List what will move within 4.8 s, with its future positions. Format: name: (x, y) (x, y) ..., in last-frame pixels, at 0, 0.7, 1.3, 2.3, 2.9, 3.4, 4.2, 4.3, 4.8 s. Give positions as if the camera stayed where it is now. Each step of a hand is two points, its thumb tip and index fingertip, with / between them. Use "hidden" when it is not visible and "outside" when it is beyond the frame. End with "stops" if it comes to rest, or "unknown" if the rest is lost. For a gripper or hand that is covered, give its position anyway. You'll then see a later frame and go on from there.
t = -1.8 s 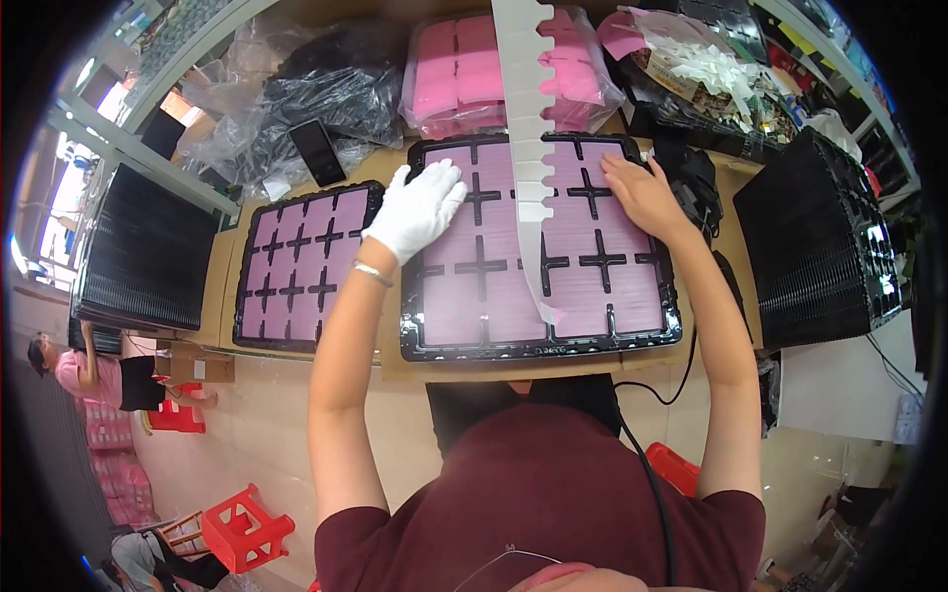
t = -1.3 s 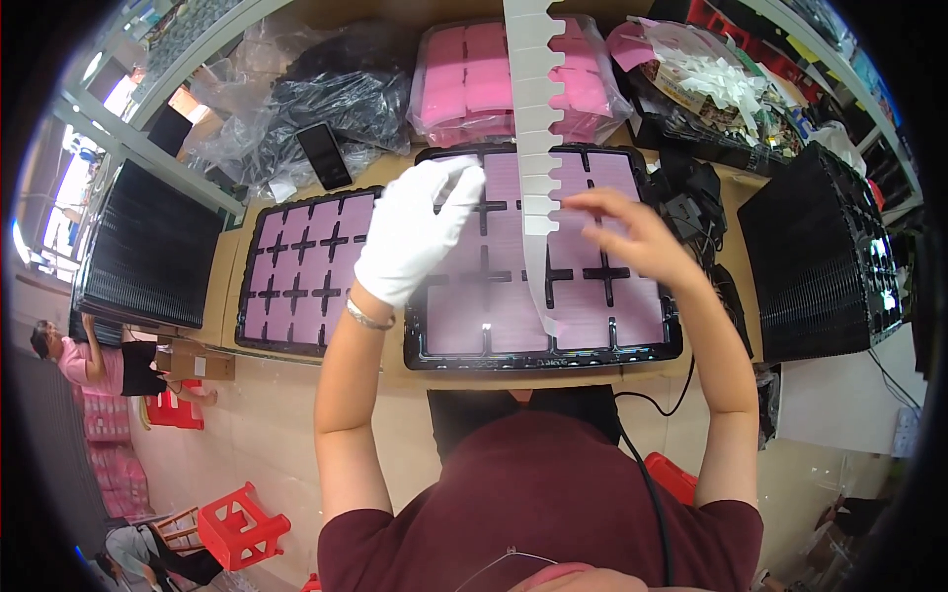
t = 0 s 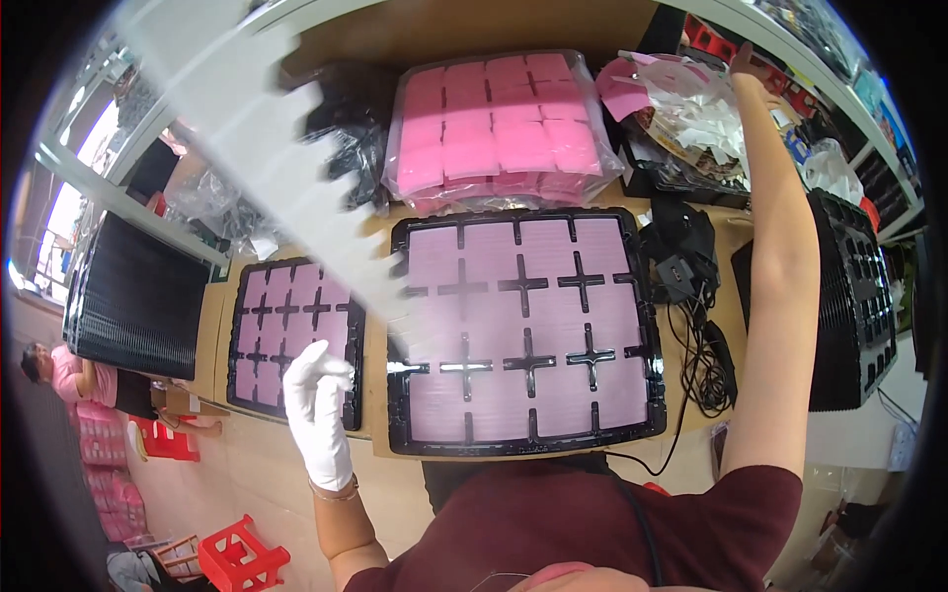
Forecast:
black plastic tray with pink foam liner: (524, 329) (517, 320) (524, 332) (510, 344) (463, 349) (278, 363) (294, 345) (261, 402) (261, 402)
long white sticker strip: (274, 163) (274, 163) (274, 163) (274, 163) (274, 163) (274, 163) (274, 163) (274, 163) (473, 225)
left hand: (329, 377)/(321, 344) (408, 358)/(379, 327) (414, 363)/(384, 328) (415, 363)/(390, 327) (383, 379)/(353, 336) (220, 376)/(211, 358) (238, 356)/(224, 344) (234, 311)/(215, 302) (489, 237)/(473, 217)
right hand: (743, 53)/(762, 80) (693, 264)/(686, 245) (613, 263)/(604, 246) (525, 420)/(511, 393) (504, 429)/(478, 403) (713, 324)/(695, 310) (685, 321)/(673, 305) (636, 274)/(616, 249) (511, 315)/(512, 300)

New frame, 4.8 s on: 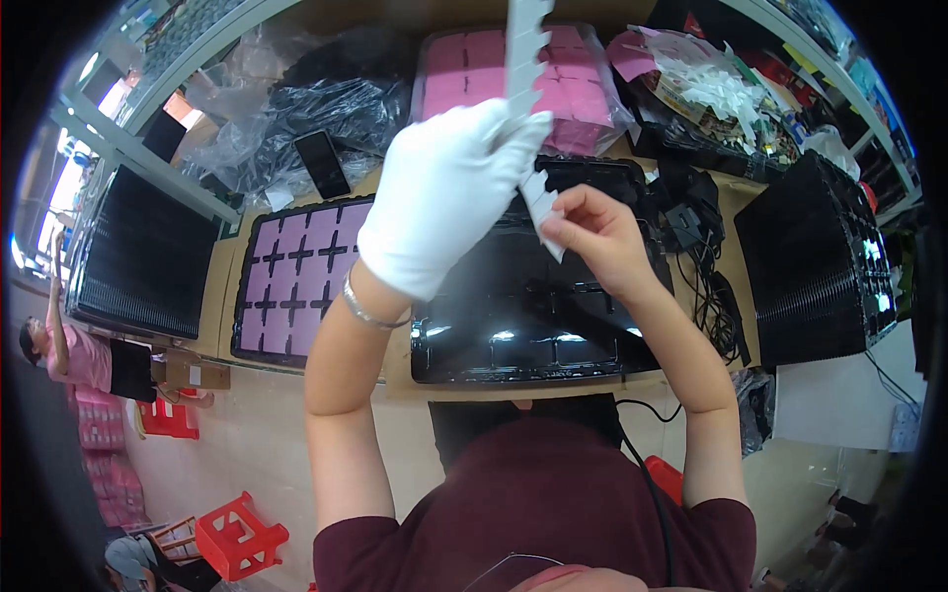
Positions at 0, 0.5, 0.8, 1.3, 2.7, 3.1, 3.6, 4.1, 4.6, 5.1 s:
long white sticker strip: (521, 126) (424, 175) (353, 178) (314, 186) (342, 186) (341, 179) (374, 174) (405, 201) (368, 220) (378, 212)
small white adhesive tab: hidden hidden hidden hidden (484, 203) (612, 183) stops
left hand: (537, 133)/(521, 120) (457, 205)/(451, 201) (387, 202)/(388, 198) (361, 206)/(361, 200) (374, 198)/(373, 197) (376, 196)/(379, 200) (412, 200)/(410, 201) (436, 225)/(434, 232) (400, 220)/(403, 235) (406, 224)/(411, 230)
right hand: (544, 228)/(544, 215) (511, 286)/(520, 288) (489, 290)/(519, 285) (478, 181)/(498, 170) (498, 196)/(498, 190) (616, 176)/(619, 178) (566, 189)/(565, 192) (458, 284)/(469, 281) (470, 326)/(479, 317) (584, 289)/(603, 280)

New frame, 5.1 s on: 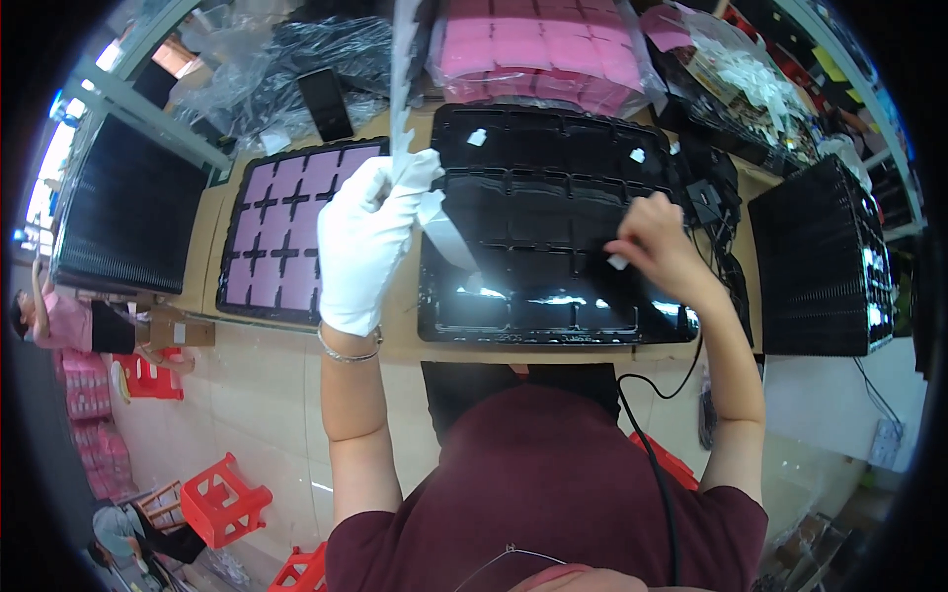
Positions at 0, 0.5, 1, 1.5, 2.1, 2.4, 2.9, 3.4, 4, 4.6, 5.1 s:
long white sticker strip: (401, 141) (428, 116) (631, 48) stops
small white adhesive tab: (477, 138) (477, 138) (477, 138) (477, 138) (477, 138) (477, 138) (477, 138) (477, 138) (477, 138) (475, 143) (473, 221)
small white adhesive tab: (618, 262) (651, 291) (649, 292) (689, 285) hidden hidden hidden hidden hidden hidden hidden
left hand: (427, 162)/(429, 170) (475, 164)/(471, 161) (471, 235)/(461, 217) (472, 248)/(469, 232) (473, 256)/(474, 245) (479, 257)/(477, 246) (477, 261)/(477, 247) (477, 260)/(478, 246) (451, 271)/(454, 255) (451, 278)/(453, 263) (420, 281)/(423, 267)
right hand: (604, 252)/(624, 245) (654, 286)/(667, 280) (655, 284)/(662, 280) (695, 274)/(696, 274) (626, 155)/(638, 149) (629, 156)/(638, 153) (630, 155)/(638, 153) (631, 157)/(638, 153) (560, 111)/(550, 112) (479, 138)/(490, 134) (476, 212)/(486, 211)

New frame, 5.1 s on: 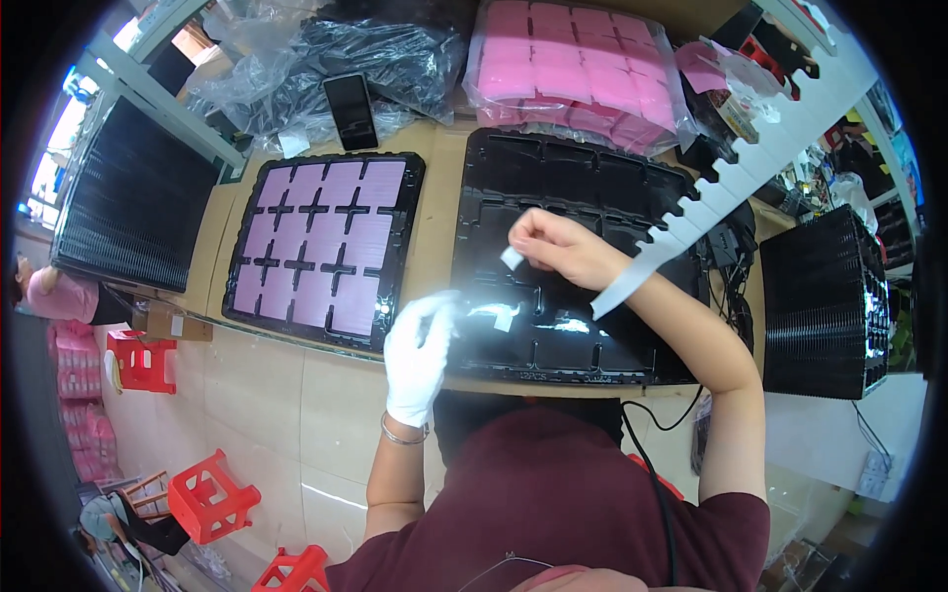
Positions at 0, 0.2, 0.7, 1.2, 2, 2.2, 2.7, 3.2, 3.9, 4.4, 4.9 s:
pink slotted foam sheet: hidden hidden hidden hidden hidden hidden (582, 58) (572, 60) (605, 142) (572, 151) (583, 133)
small white adhesive tab: (512, 258) (540, 283) hidden hidden hidden hidden hidden hidden hidden hidden hidden
left hand: (448, 309)/(451, 295) (439, 311)/(441, 296) (444, 327)/(446, 311) (445, 326)/(446, 309) (425, 328)/(426, 314) (425, 317)/(426, 303) (447, 283)/(451, 267) (436, 287)/(438, 273) (512, 137)/(516, 126) (482, 153)/(483, 146) (479, 129)/(492, 117)
right hand: (509, 244)/(519, 243) (532, 270)/(529, 272) (506, 302)/(510, 297) (508, 323)/(511, 316) (777, 72)/(774, 69) (774, 80)/(775, 74) (610, 100)/(617, 85) (620, 87)/(621, 78) (680, 175)/(680, 157) (684, 171)/(667, 175) (702, 131)/(659, 123)

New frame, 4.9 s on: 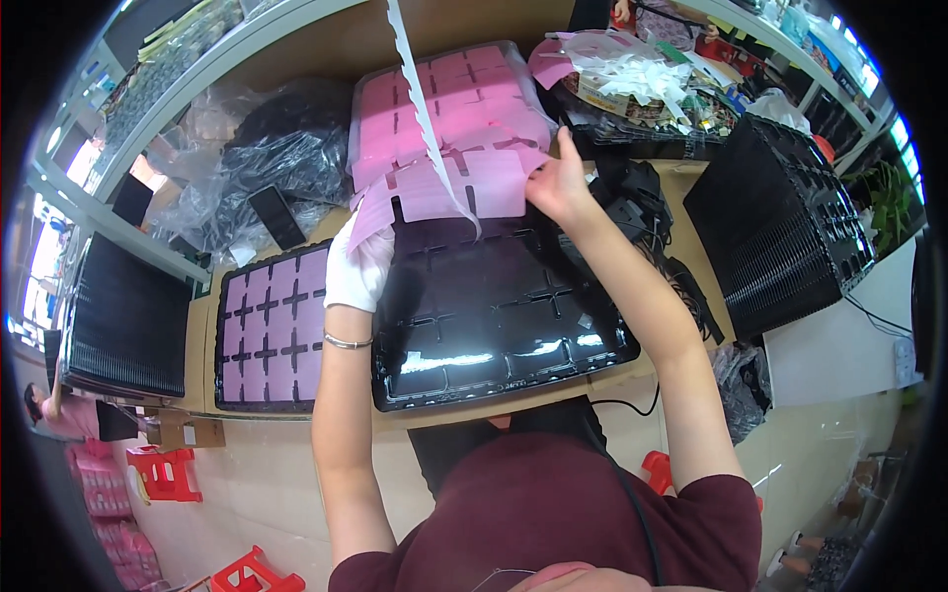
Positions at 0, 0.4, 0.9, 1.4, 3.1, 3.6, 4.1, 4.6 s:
pink slotted foam sheet: (449, 175) (447, 175) (487, 268) (490, 278) stops
left hand: (357, 206)/(365, 193) (351, 224)/(351, 208) (395, 310)/(398, 298) (395, 298)/(397, 289) (411, 277)/(408, 272) (428, 335)/(406, 290) (420, 358)/(407, 284) (408, 273)/(403, 257)
right hand: (563, 122)/(523, 134) (564, 137)/(526, 150) (608, 276)/(602, 273) (603, 291)/(599, 289) (572, 237)/(570, 231) (587, 317)/(591, 271) (585, 317)/(593, 272) (575, 226)/(568, 214)

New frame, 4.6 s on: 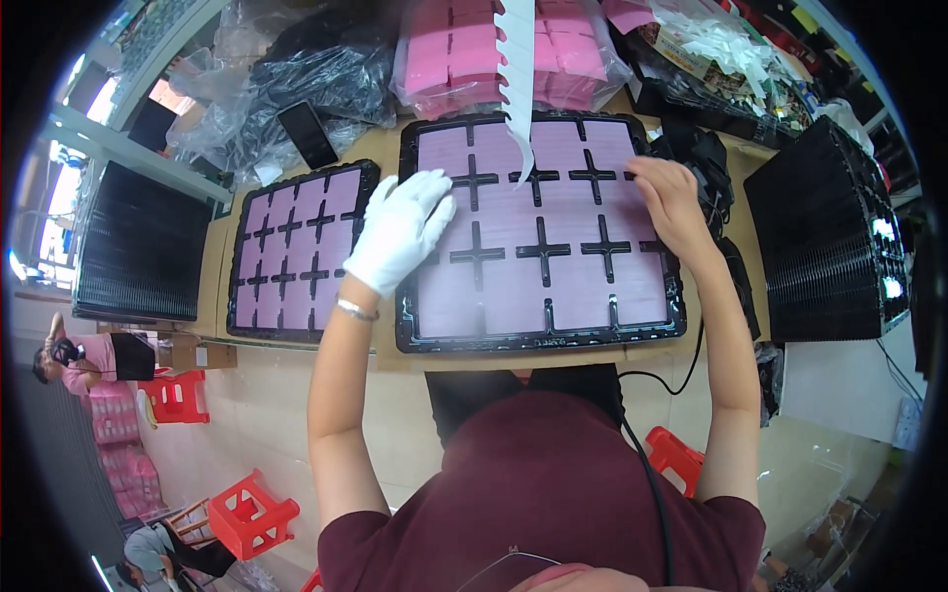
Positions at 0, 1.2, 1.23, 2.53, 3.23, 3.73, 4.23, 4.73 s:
long white sticker strip: (517, 81) (517, 81) (517, 81) (517, 81) (474, 66) (403, 110) (225, 156) (246, 149)
black plastic tray: (539, 232) (533, 229) (536, 231) (312, 260) (259, 259) stops
pink slotted foam sheet: (539, 229) (535, 226) (540, 228) (309, 259) (257, 257) stops
left hand: (450, 204)/(446, 185) (426, 260)/(400, 219) (427, 264)/(402, 221) (238, 286)/(230, 280) (503, 72)/(481, 81) (431, 138)/(437, 166) (259, 168)/(273, 165) (291, 171)/(302, 172)
right hand: (639, 184)/(632, 169) (611, 153)/(602, 133) (619, 151)/(606, 131) (716, 237)/(701, 221) (539, 183)/(547, 170) (479, 229)/(511, 223) (442, 152)/(468, 149) (548, 110)/(561, 112)

